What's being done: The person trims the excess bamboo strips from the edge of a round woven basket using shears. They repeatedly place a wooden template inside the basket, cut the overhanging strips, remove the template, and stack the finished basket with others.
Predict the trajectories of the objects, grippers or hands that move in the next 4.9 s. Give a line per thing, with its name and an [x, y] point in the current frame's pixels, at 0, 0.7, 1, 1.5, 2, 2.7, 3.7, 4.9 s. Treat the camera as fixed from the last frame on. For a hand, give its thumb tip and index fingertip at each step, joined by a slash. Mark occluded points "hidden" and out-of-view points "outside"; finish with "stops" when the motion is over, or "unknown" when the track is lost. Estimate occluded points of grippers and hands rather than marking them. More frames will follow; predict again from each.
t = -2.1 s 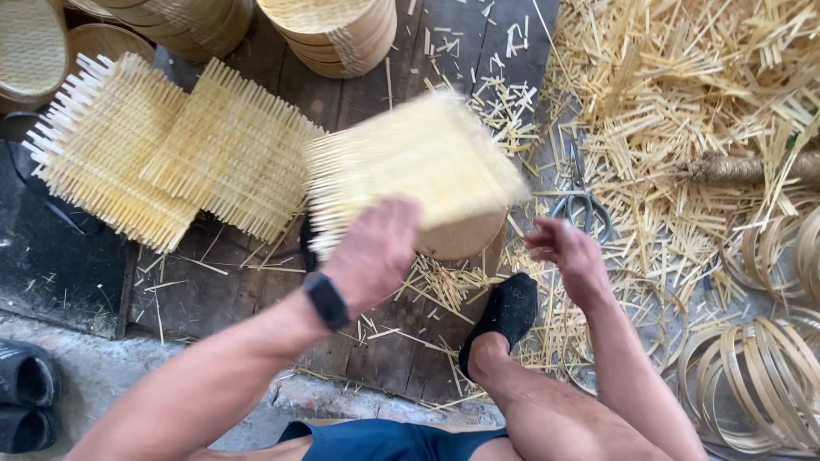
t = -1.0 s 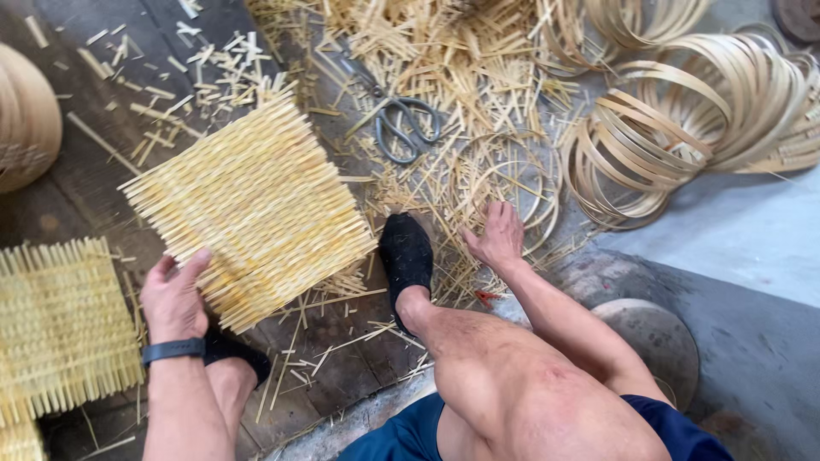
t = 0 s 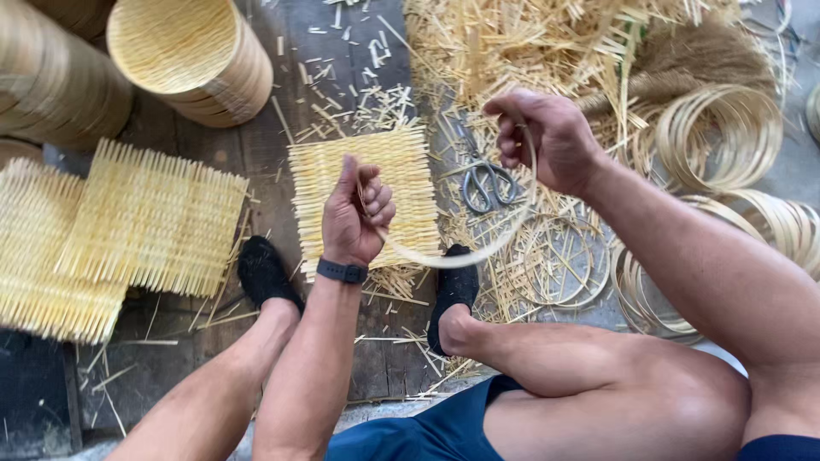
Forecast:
woven bamboo mat: [372, 199] [372, 199] [372, 199] [372, 199] [372, 199] [372, 199] [375, 180] [369, 203]
thin bamboo hoop: [446, 186] [339, 168] [346, 195] [350, 195] [358, 202] [359, 202] [364, 185] [361, 194]
left hand: [346, 158]/[376, 173] [267, 175]/[294, 179] [277, 155]/[284, 180] [292, 192]/[294, 191] [309, 209]/[302, 204] [315, 211]/[308, 208] [354, 150]/[354, 144] [358, 143]/[351, 161]
right hand: [512, 92]/[487, 109] [435, 114]/[411, 139] [425, 128]/[432, 164] [410, 183]/[414, 171] [416, 183]/[417, 176] [416, 183]/[420, 179] [354, 244]/[335, 212] [388, 138]/[397, 167]

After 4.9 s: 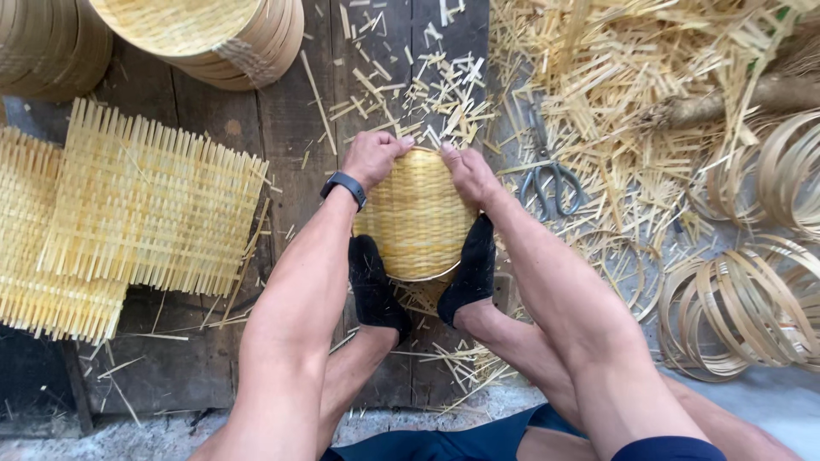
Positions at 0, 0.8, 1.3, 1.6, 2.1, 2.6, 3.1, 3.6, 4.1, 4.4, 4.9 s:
woven bamboo mat: [416, 215] [408, 221] [426, 206] [451, 219] [432, 224] [440, 225] [448, 232] stops
thin bamboo hoop: [414, 214] [411, 215] [425, 204] [448, 224] [428, 228] [435, 228] [445, 231] stops
round wooden template: hidden hidden hidden [449, 218] [429, 221] [439, 225] [449, 229] [451, 235] [451, 229] [451, 230] [446, 234]
metal shears: [546, 166] [546, 166] [546, 166] [558, 178] [537, 200] [523, 234] [509, 209] [512, 207] [516, 202] [503, 198] [505, 202]
left hand: [412, 141]/[399, 159] [349, 173]/[352, 193] [427, 181]/[419, 148] [422, 264]/[439, 259] [453, 230]/[387, 191] [456, 252]/[433, 189] [462, 259]/[458, 190] [452, 269]/[474, 200] [444, 265]/[455, 193] [436, 267]/[462, 200] [431, 275]/[472, 218]
right hand: [449, 140]/[452, 170] [353, 165]/[375, 163] [653, 208]/[664, 200] [563, 227]/[575, 214] [534, 240]/[533, 232] [515, 255]/[534, 234] [522, 222]/[545, 210] [525, 212]/[540, 211] [539, 209]/[546, 207] [529, 211]/[541, 201] [530, 209]/[538, 203]

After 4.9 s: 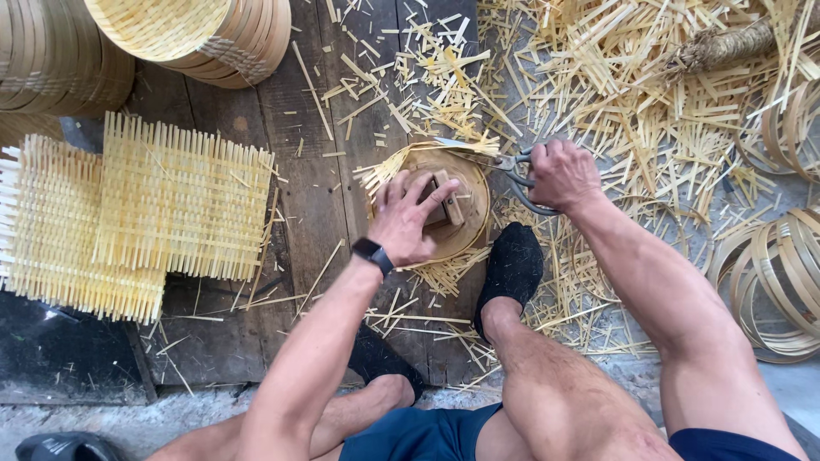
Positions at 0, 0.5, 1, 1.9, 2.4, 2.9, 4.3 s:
metal shears: [507, 164] [521, 166] [503, 159] [492, 162] [494, 166] [515, 166] [602, 133]
left hand: [424, 242]/[457, 182] [453, 234]/[443, 184] [441, 248]/[455, 199] [457, 241]/[438, 167] [438, 251]/[454, 177] [463, 236]/[454, 175] [423, 156]/[406, 137]
right hand: [537, 169]/[547, 162] [535, 166]/[550, 157] [517, 169]/[545, 152] [508, 175]/[536, 155] [523, 165]/[536, 158] [526, 165]/[545, 164] [538, 180]/[557, 165]

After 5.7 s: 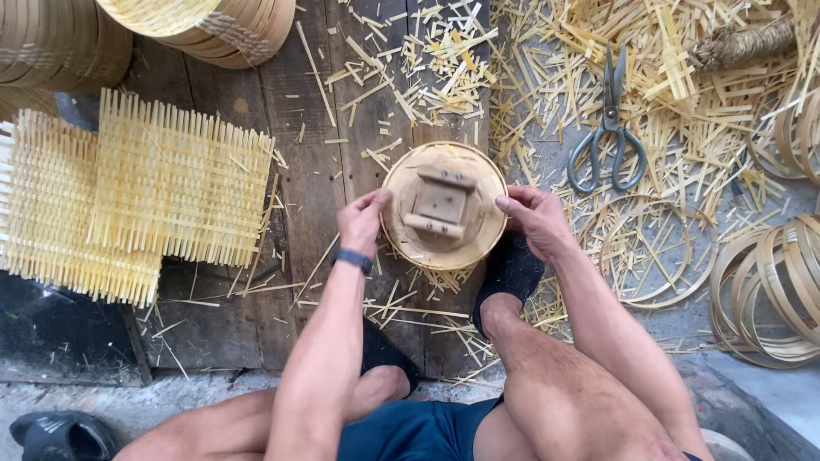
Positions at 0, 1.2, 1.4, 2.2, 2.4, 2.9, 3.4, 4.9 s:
woven bamboo mat: [443, 205] [447, 163] [421, 176] [426, 109] outside outside [160, 4] [160, 4]
thin bamboo hoop: [443, 205] [449, 166] [421, 176] [429, 109] outside outside outside hidden
round wooden template: [442, 205] [465, 178] [501, 180] [550, 172] [546, 177] [540, 169] [468, 166] hidden
woven bamboo mat: [182, 178] [182, 178] [182, 178] [182, 178] [182, 178] [182, 178] [182, 178] [424, 190]
left hand: [390, 195]/[388, 194] [407, 186]/[414, 171] [357, 158]/[382, 171] [404, 184]/[422, 165] [284, 76]/[296, 57] [201, 11]/outside [409, 152]/[414, 147] [365, 213]/[364, 208]
right hand: [498, 204]/[495, 201] [462, 201]/[479, 172] [534, 192]/[504, 169] [582, 183]/[555, 162] [576, 187]/[554, 163] [567, 179]/[552, 160] [512, 166]/[477, 150] [498, 182]/[491, 173]

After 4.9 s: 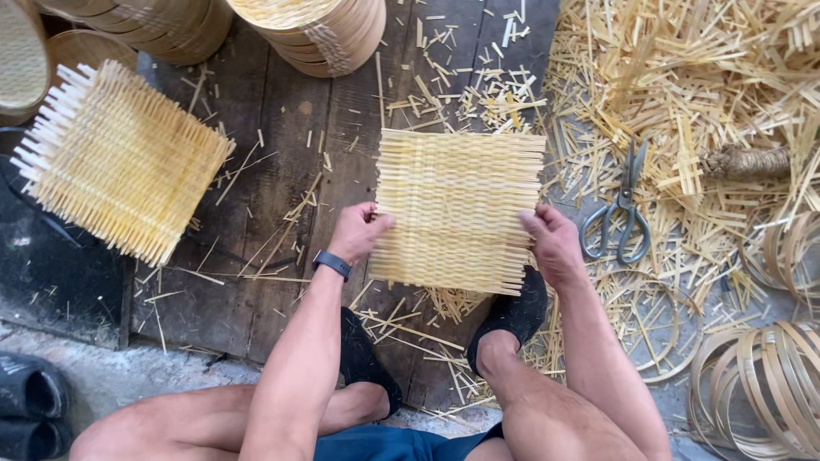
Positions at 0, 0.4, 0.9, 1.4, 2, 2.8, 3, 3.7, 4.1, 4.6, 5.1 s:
woven bamboo mat: [456, 210] [457, 202] [460, 189] [461, 181] [469, 171] [463, 196] stops
thin bamboo hoop: [644, 327] [644, 327] [644, 327] [644, 327] [659, 315] [591, 242] [520, 234] [494, 156] [471, 188] stops
left hand: [393, 220]/[392, 216] [392, 207]/[386, 197] [441, 262]/[471, 216] [442, 264]/[471, 212] [454, 255]/[476, 203] [415, 80]/[431, 133] [394, 66]/[380, 127] [384, 123]/[410, 143] [392, 151]/[400, 173] [404, 185]/[401, 164] [408, 188]/[399, 177]
right hand: [529, 214]/[520, 207] [508, 216]/[517, 203] [514, 211]/[526, 200] [514, 208]/[527, 200] [605, 322]/[613, 323] [805, 78]/[737, 183] [663, 113]/[652, 193] [625, 153]/[584, 156] [570, 171]/[563, 162] [530, 194]/[534, 182] [529, 193]/[532, 185]

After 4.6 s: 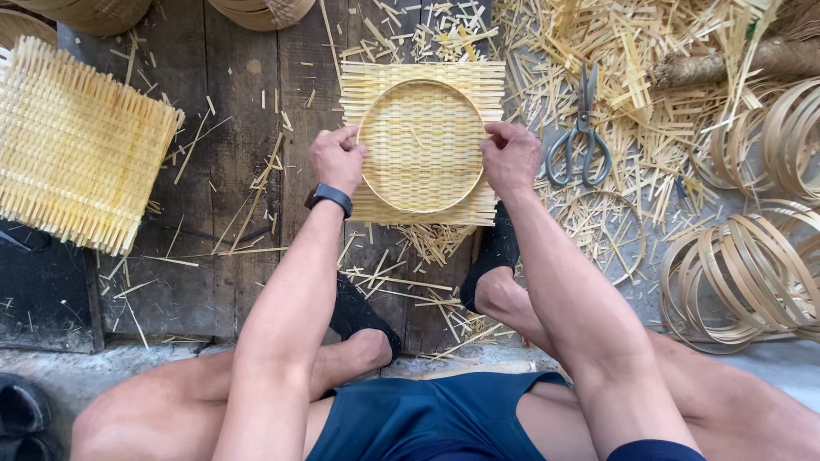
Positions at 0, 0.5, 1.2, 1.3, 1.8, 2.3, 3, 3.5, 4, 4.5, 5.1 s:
metal shears: [582, 128] [582, 128] [582, 128] [582, 128] [582, 128] [582, 128] [582, 128] [582, 128] [581, 133] [555, 179] [514, 149]
woven bamboo mat: [422, 143] [422, 143] [422, 143] [422, 143] [442, 115] [430, 115] [426, 138] [470, 118] [437, 139] [436, 149] [444, 157]
thin bamboo hoop: [422, 146] [423, 142] [422, 143] [421, 142] [436, 133] [426, 126] [426, 141] [467, 122] [437, 141] [434, 151] [441, 157]
left hand: [360, 146]/[354, 123] [365, 149]/[354, 139] [364, 153]/[356, 148] [365, 150]/[357, 147] [426, 73]/[427, 65] [424, 65]/[421, 69] [415, 71]/[405, 94] [455, 124]/[434, 99] [458, 174]/[405, 114] [454, 177]/[436, 113] [456, 188]/[456, 122]
right hand: [486, 138]/[489, 126] [485, 138]/[486, 130] [484, 136]/[489, 129] [483, 137]/[488, 128] [399, 209]/[398, 147] [429, 117]/[428, 85] [488, 69]/[473, 85] [650, 158]/[650, 158] [561, 178]/[586, 163] [540, 197]/[558, 197] [532, 163]/[546, 150]

